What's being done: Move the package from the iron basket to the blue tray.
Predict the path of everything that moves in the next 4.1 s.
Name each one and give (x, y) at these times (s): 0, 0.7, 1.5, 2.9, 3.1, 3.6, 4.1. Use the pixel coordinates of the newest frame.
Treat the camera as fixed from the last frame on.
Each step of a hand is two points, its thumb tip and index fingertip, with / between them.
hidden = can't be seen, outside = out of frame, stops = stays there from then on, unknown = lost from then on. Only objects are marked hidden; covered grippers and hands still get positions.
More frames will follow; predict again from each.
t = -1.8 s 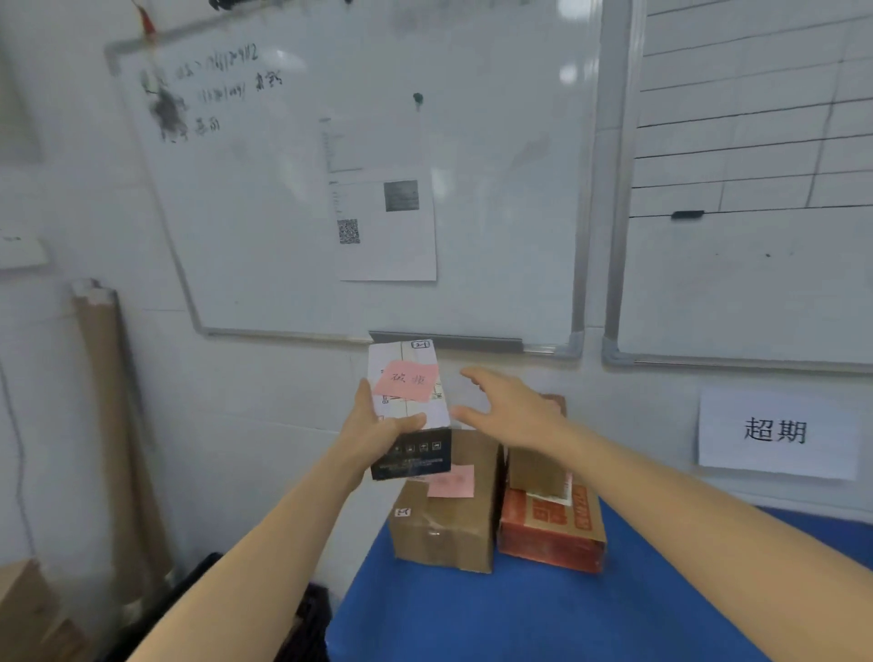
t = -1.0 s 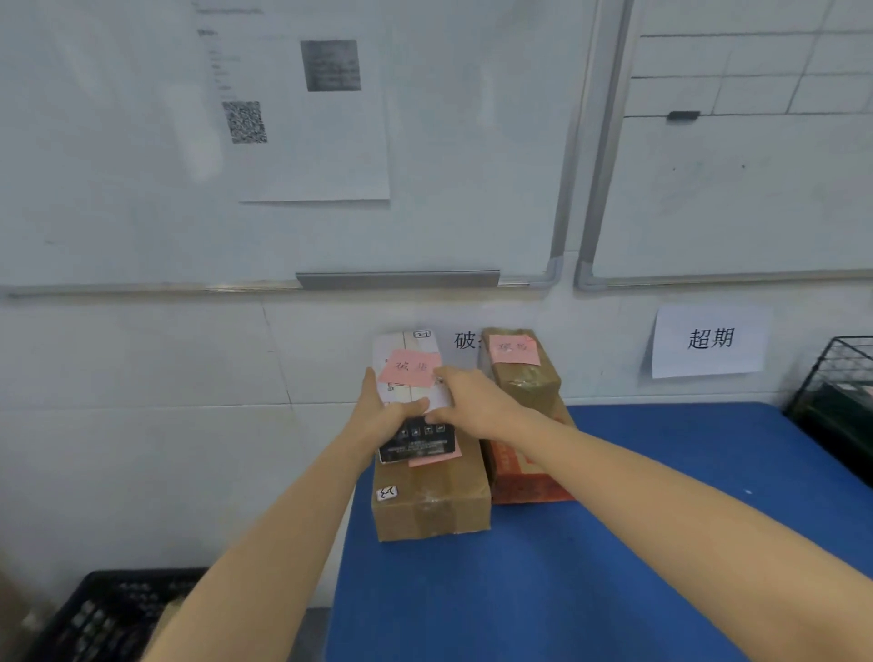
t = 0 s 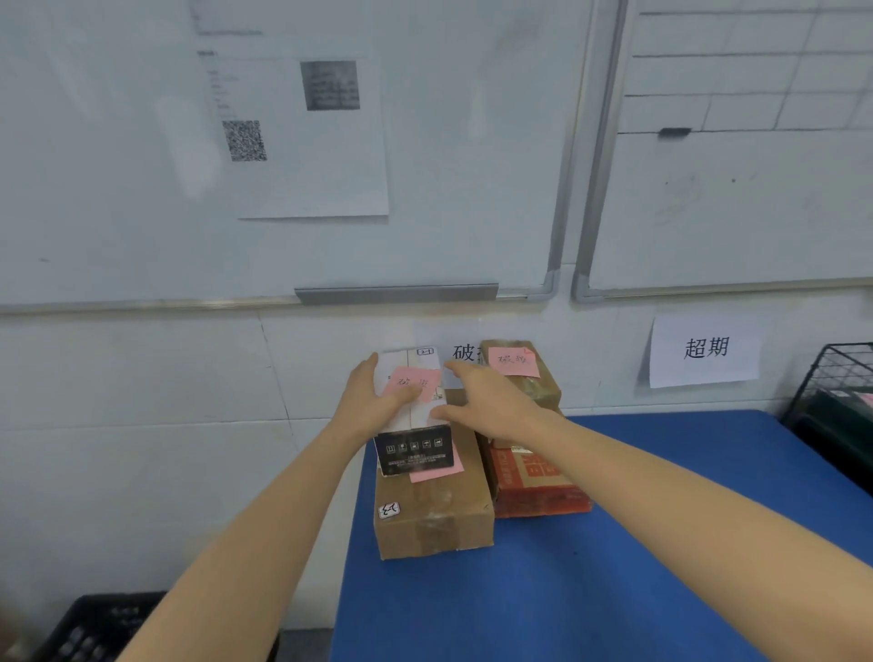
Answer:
white and black carton: (412, 410) (395, 398) stops
left hand: (419, 382)/(377, 350) (648, 386)/(599, 318) outside outside outside outside outside
right hand: (428, 410)/(444, 357) (671, 396)/(674, 330) outside outside outside outside outside

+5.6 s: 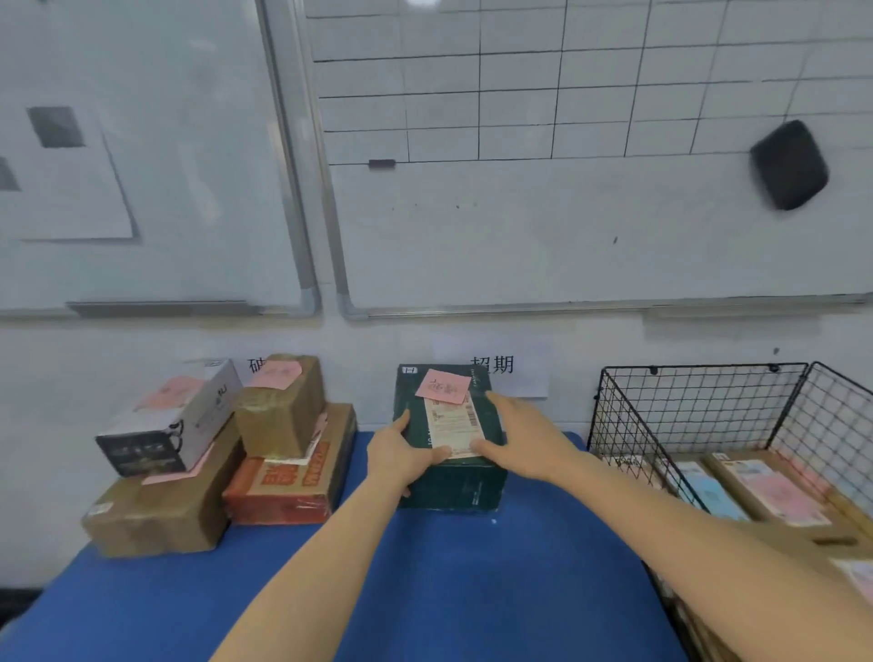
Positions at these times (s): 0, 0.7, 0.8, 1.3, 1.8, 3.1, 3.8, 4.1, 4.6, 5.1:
dark green box: (447, 434) (451, 451) (450, 453) (451, 455) (432, 449) stops
small brown cardboard box: (771, 491) (771, 491) (771, 491) (771, 491) hidden (763, 493) (773, 469) (775, 433) (752, 373) (755, 366)
left hand: (450, 452)/(402, 409) (442, 464)/(403, 426) (441, 467)/(402, 427) (442, 431)/(412, 382) (625, 377)/(593, 327) (805, 529)/(767, 494) (822, 489)/(755, 442) (832, 433)/(759, 398) (812, 355)/(750, 334) (808, 348)/(767, 315)
right hand: (471, 441)/(482, 392) (449, 467)/(462, 435) (451, 467)/(462, 435) (459, 459)/(480, 416) (629, 413)/(631, 368) (823, 534)/(807, 502) (825, 472)/(826, 450) (843, 425)/(845, 400) (816, 354)/(827, 316) (835, 352)/(827, 319)

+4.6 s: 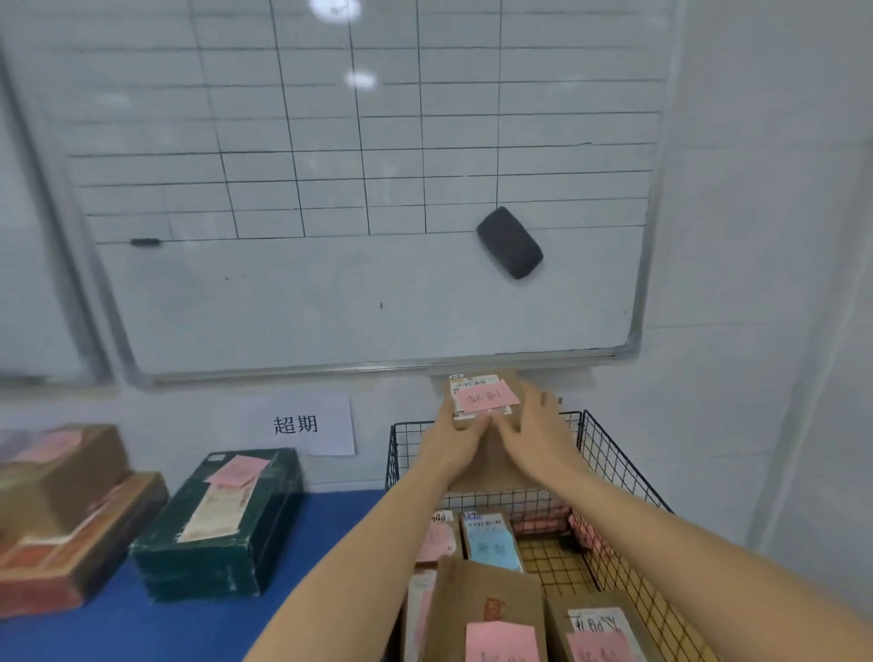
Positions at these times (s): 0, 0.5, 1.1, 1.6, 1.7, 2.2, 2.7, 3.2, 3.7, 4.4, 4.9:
small brown cardboard box: (486, 426) (475, 422) (368, 424) (270, 452) (272, 464) (297, 485) (309, 507) (318, 519) (309, 504) (297, 499) (314, 502)
left hand: (487, 410)/(461, 391) (468, 405)/(453, 374) (361, 421)/(338, 392) (272, 449)/(254, 421) (273, 460)/(265, 430) (304, 494)/(284, 465) (307, 517)/(299, 493) (312, 544)/(306, 510) (303, 534)/(305, 484) (310, 493)/(305, 445) (391, 440)/(389, 407)
right hand: (492, 409)/(514, 373) (479, 408)/(499, 376) (386, 425)/(413, 375) (274, 471)/(303, 417) (275, 486)/(307, 428) (304, 493)/(330, 455) (318, 517)/(329, 493) (336, 537)/(346, 517) (333, 519)/(338, 500) (319, 496)/(325, 477) (457, 434)/(473, 402)

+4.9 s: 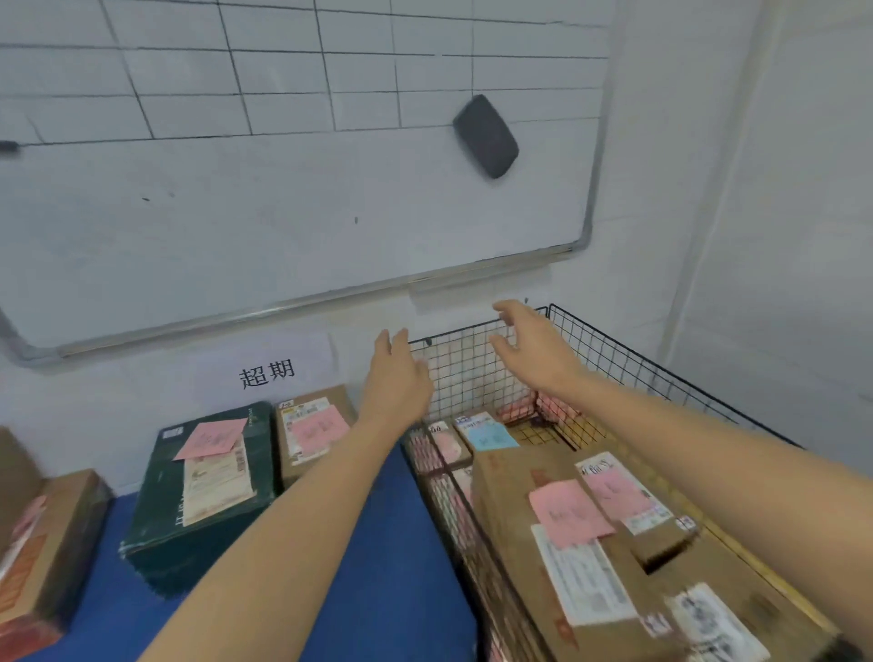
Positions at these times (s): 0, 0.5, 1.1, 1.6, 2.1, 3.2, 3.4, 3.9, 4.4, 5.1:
long brown cardboard box: (573, 553) (582, 575) (561, 532) (541, 500) (547, 500) (545, 446) (535, 567) outside outside (253, 636)
left hand: (419, 355)/(401, 325) (526, 433)/(480, 415) (525, 452)/(471, 429) (510, 450)/(444, 423) (539, 485)/(448, 450) (477, 403)/(350, 374) (463, 485)/(294, 498) outside outside (273, 648)/(156, 649)
right hand: (491, 334)/(494, 302) (560, 454)/(553, 434) (554, 479)/(547, 449) (537, 484)/(524, 436) (560, 505)/(542, 460) (599, 414)/(584, 316) (597, 521)/(564, 391) outside/(343, 524) outside/(224, 621) (321, 607)/(321, 550)

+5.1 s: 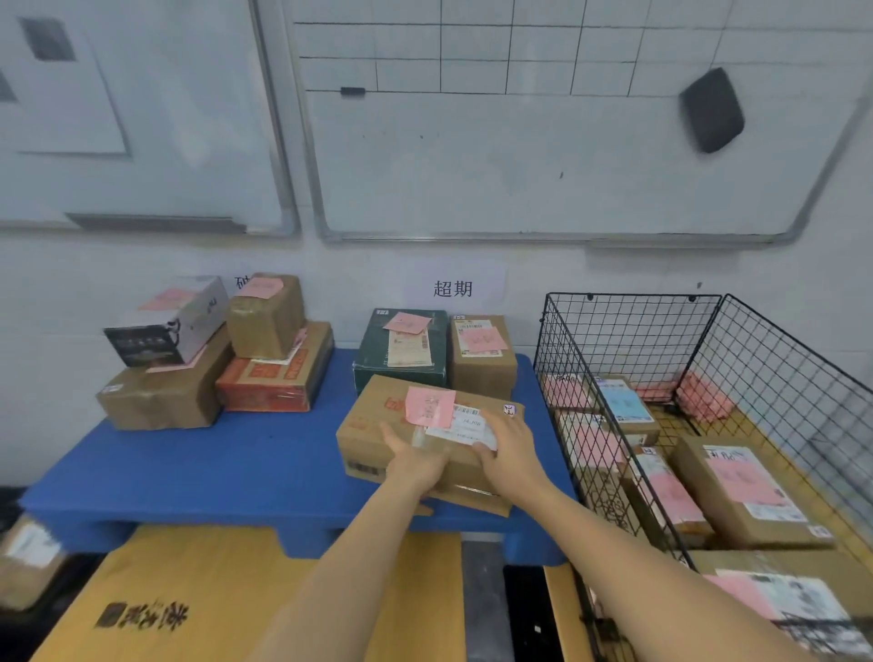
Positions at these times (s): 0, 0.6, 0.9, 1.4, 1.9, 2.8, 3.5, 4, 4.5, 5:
medium brown cardboard box: (747, 493) (747, 493) (747, 493) (747, 493) (747, 493) (747, 493) (756, 496) (712, 419) (672, 426) (659, 403)
left hand: (445, 449)/(378, 422) (431, 431)/(358, 416) (398, 405)/(361, 399) (399, 420)/(360, 397) (492, 343)/(463, 314) (748, 423)/(702, 381) (747, 493)/(689, 436) (702, 427)/(651, 369) (641, 402)/(604, 368) (628, 385)/(597, 362)
right hand: (475, 444)/(480, 411) (468, 423)/(466, 396) (470, 418)/(486, 380) (467, 416)/(486, 385) (522, 338)/(534, 299) (728, 438)/(732, 392) (717, 479)/(732, 428) (674, 402)/(692, 352) (643, 426)/(643, 378) (670, 429)/(668, 382)

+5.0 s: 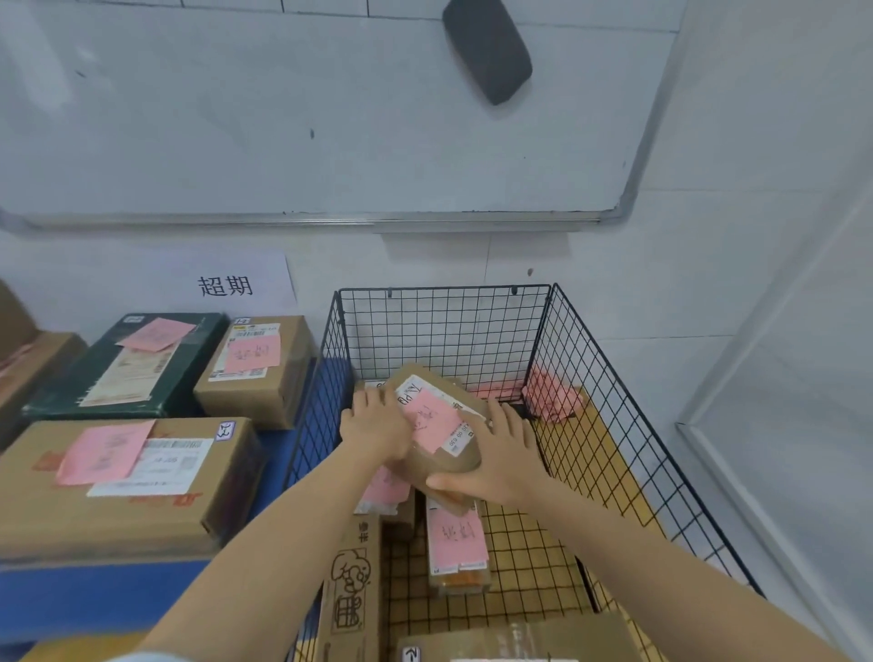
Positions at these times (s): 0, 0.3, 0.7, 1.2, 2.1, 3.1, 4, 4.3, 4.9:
medium brown cardboard box: (436, 434) (419, 417) (414, 417) (424, 429) (442, 440) (360, 285) (20, 324) (37, 316) (48, 319)
left hand: (411, 409)/(387, 378) (403, 407)/(363, 377) (394, 415)/(371, 390) (378, 417)/(392, 378) (452, 440)/(422, 405) (356, 273)/(345, 220) (62, 321)/(65, 288) (76, 317)/(86, 289) (70, 290)/(73, 266)
right hand: (426, 476)/(462, 401) (445, 448)/(465, 394) (433, 431)/(469, 389) (447, 428)/(465, 384) (445, 437)/(459, 384) (385, 246)/(418, 202) (42, 313)/(82, 270) (43, 316)/(65, 281) (66, 301)/(114, 276)

